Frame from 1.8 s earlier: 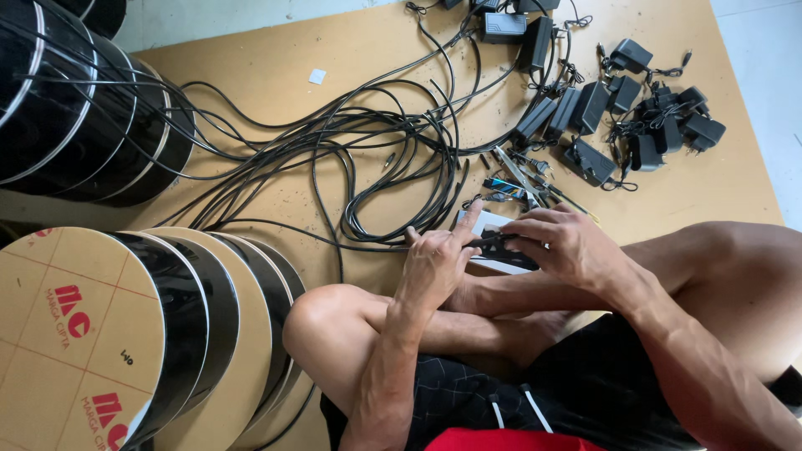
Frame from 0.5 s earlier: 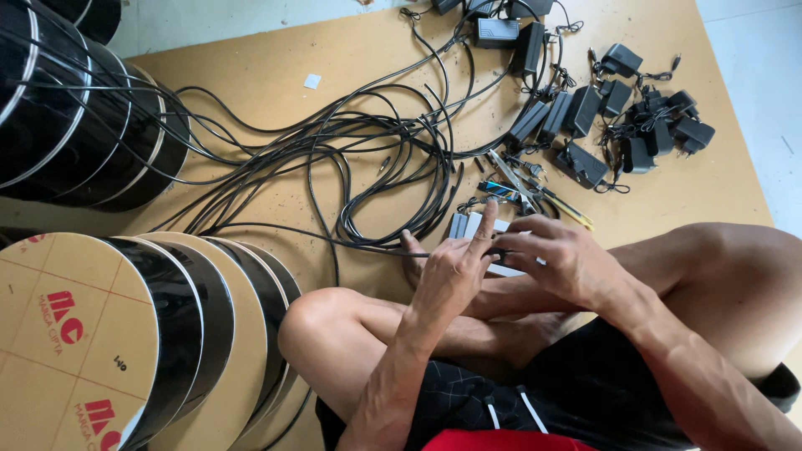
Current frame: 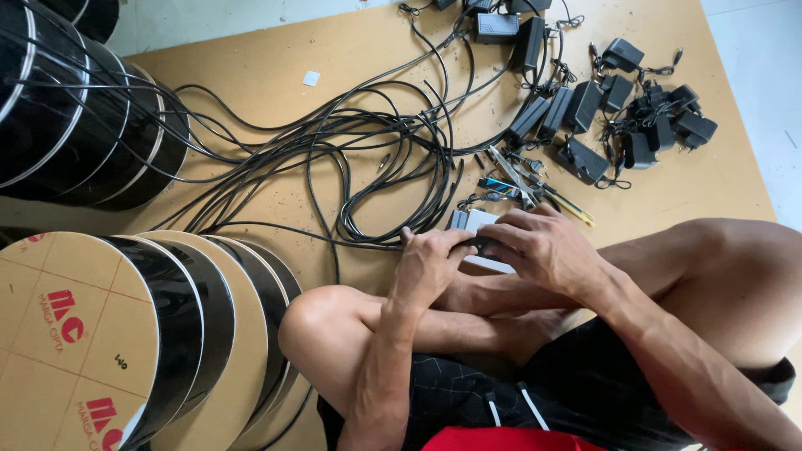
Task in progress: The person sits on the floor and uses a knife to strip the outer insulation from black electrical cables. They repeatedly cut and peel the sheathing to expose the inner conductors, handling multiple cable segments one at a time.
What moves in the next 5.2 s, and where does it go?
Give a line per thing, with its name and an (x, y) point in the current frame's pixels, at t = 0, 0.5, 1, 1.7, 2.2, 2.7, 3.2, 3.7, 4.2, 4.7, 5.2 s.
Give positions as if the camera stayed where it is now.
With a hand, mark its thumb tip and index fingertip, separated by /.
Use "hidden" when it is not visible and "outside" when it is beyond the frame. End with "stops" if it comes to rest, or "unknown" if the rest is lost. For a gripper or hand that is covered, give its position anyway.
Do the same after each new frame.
black cable with heat-shrink sleeve: (476, 243) (478, 242) (481, 239) (485, 236) (488, 239) (485, 238) (483, 238) (463, 222) (454, 216) (442, 213) (437, 209)
blue and black lighter: (499, 187) (499, 187) (499, 187) (499, 187) (499, 187) (499, 187) (499, 187) (499, 187) (499, 187) (488, 182) (482, 188)
left hand: (471, 249)/(476, 236) (483, 247)/(486, 232) (483, 246)/(487, 234) (478, 242)/(487, 232) (481, 245)/(489, 234) (481, 247)/(490, 228) (480, 246)/(488, 225) (455, 237)/(458, 222) (443, 231)/(446, 219) (425, 226)/(436, 215) (423, 228)/(428, 220)
right hand: (486, 247)/(478, 235) (491, 241)/(486, 233) (493, 240)/(490, 229) (496, 239)/(494, 227) (498, 245)/(495, 234) (500, 239)/(495, 230) (499, 239)/(497, 232) (524, 198)/(510, 180) (501, 187)/(495, 188) (499, 189)/(493, 182) (498, 191)/(486, 187)

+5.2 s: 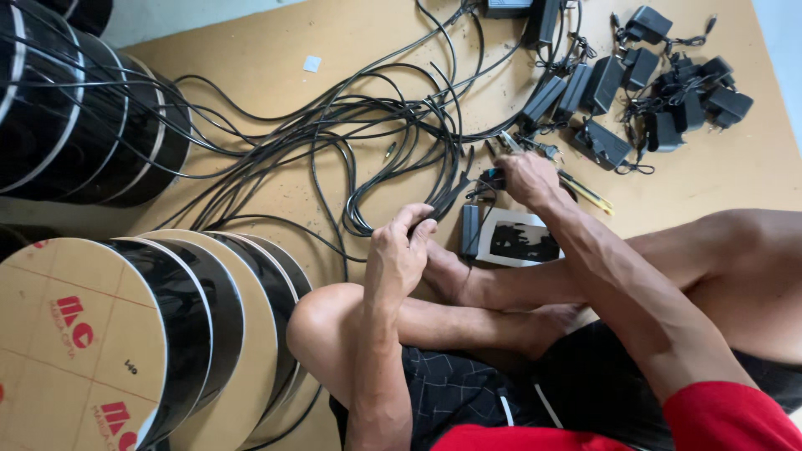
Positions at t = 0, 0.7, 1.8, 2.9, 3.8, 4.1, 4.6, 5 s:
black cable with heat-shrink sleeve: (446, 200) (459, 207) (485, 225) stops
blue and black lighter: (494, 177) (476, 210) (492, 236) stops
left hand: (431, 221)/(436, 211) (445, 223)/(442, 219) (466, 237)/(463, 231) (466, 235)/(467, 232) stops
right hand: (511, 176)/(498, 172) (480, 219)/(482, 247) (482, 229)/(471, 247) stops

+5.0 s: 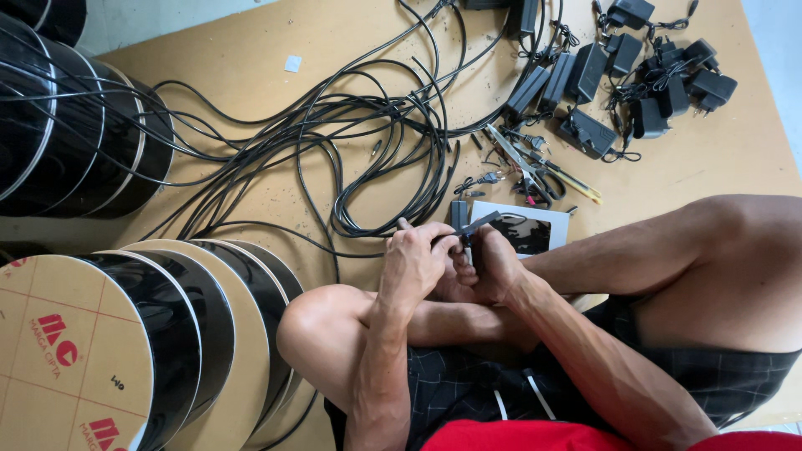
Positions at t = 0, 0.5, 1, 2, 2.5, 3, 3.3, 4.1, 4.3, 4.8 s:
blue and black lighter: (470, 249) (472, 250) (478, 249) (485, 245) stops
right hand: (466, 228)/(456, 249) (468, 227)/(459, 246) (471, 228)/(464, 247) (483, 223)/(472, 243) (489, 222)/(479, 241) (486, 222)/(476, 238) (489, 221)/(478, 237) (487, 220)/(479, 234) (489, 219)/(480, 234) (484, 222)/(475, 240)

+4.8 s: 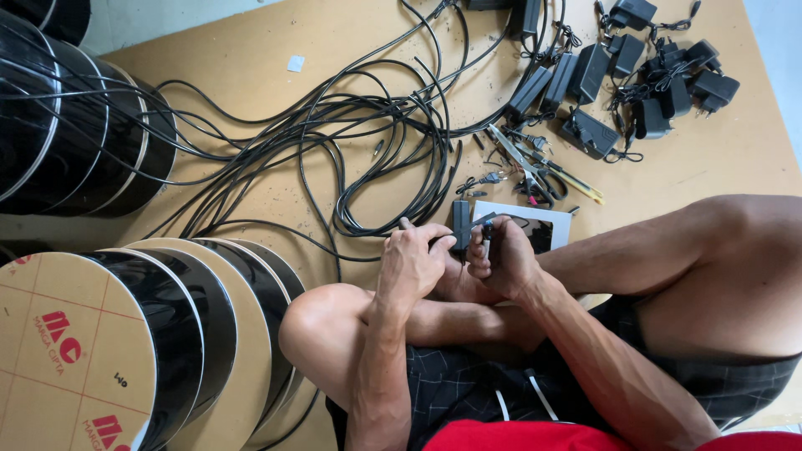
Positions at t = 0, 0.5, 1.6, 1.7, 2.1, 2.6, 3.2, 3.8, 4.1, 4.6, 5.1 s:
blue and black lighter: (489, 243) (485, 245) (487, 249) (487, 249) (487, 247) (487, 247) (480, 249) (472, 252) (469, 252) (475, 252) (488, 249)
right hand: (486, 222)/(477, 240) (484, 223)/(474, 241) (484, 226)/(472, 245) (486, 225)/(474, 244) (487, 221)/(473, 240) (485, 224)/(473, 242) (478, 228)/(467, 247) (471, 234)/(459, 253) (467, 237)/(457, 255) (474, 232)/(463, 250) (486, 225)/(473, 246)

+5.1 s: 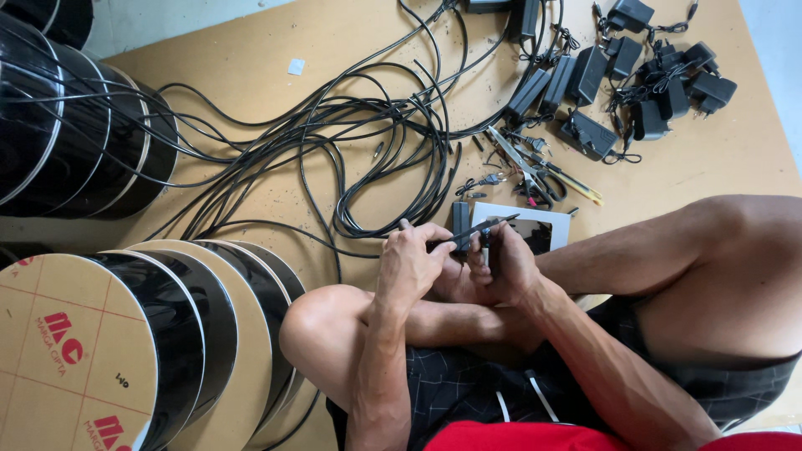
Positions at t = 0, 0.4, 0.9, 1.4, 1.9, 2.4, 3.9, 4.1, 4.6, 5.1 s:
black cable with heat-shrink sleeve: (474, 231) (474, 229) (476, 225) (478, 225) (478, 226) (471, 225) (420, 205) (393, 198) (406, 152) (411, 150)
blue and black lighter: (487, 249) (492, 245) (491, 244) (489, 245) (488, 247) (518, 228) (471, 225) (492, 195) (494, 108) (495, 44)
black power adapter brick: (460, 223) (460, 223) (460, 223) (460, 223) (460, 223) (460, 223) (460, 223) (441, 210) (454, 57) outside
left hand: (448, 244)/(451, 236) (447, 245)/(449, 236) (449, 244)/(451, 238) (450, 243)/(452, 240) (448, 242)/(453, 240) (446, 242)/(450, 236) (401, 223)/(404, 215) (387, 222)/(388, 212) (388, 196)/(384, 189) (353, 137)/(341, 116)
right hand: (485, 226)/(473, 247) (491, 226)/(480, 244) (490, 224)/(479, 242) (489, 224)/(477, 240) (487, 227)/(475, 241) (490, 220)/(484, 206) (446, 234)/(453, 229) (451, 201)/(452, 196) unknown

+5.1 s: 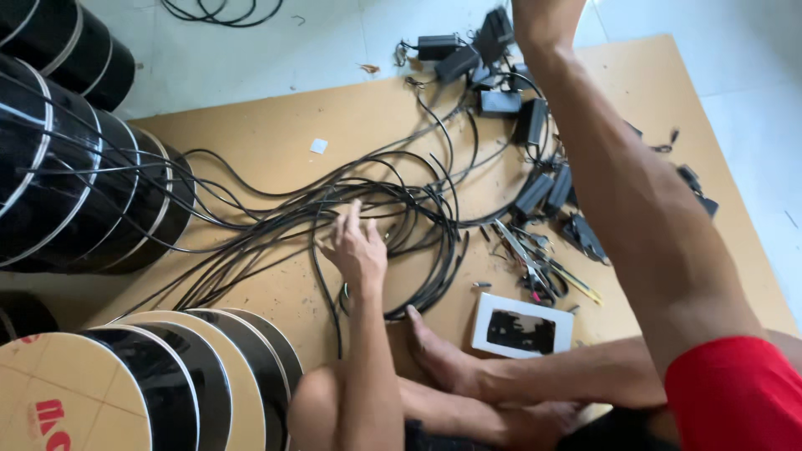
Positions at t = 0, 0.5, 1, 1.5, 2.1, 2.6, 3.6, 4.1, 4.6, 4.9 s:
black cable with heat-shrink sleeve: (426, 243) (427, 236) (419, 231) (410, 214) (386, 187) hidden hidden hidden hidden hidden
blue and black lighter: (508, 155) (508, 109) hidden hidden (458, 174) (474, 187) (506, 222) hidden hidden hidden
black power adapter brick: (494, 35) (469, 125) (461, 93) (492, 23) (462, 69) stops
black cable with bare end: hidden hidden hidden hidden hidden (449, 231) (461, 277) (425, 311) (412, 309) (410, 303)
left hand: (371, 224)/(361, 204) (389, 258)/(400, 253) (395, 246)/(400, 241) (391, 236)/(391, 226) (372, 223)/(373, 214) (372, 230)/(364, 212) (413, 305)/(417, 283) (397, 346)/(399, 325) (391, 339)/(395, 318) (389, 335)/(392, 317)
right hand: (505, 3)/outside (492, 122)/(498, 124) (454, 105)/(463, 111) (487, 28)/(484, 51) (442, 185)/(456, 175) (452, 186)/(458, 198) (481, 210)/(488, 230) (446, 281)/(444, 271) (443, 313)/(425, 286) (434, 284)/(429, 279)

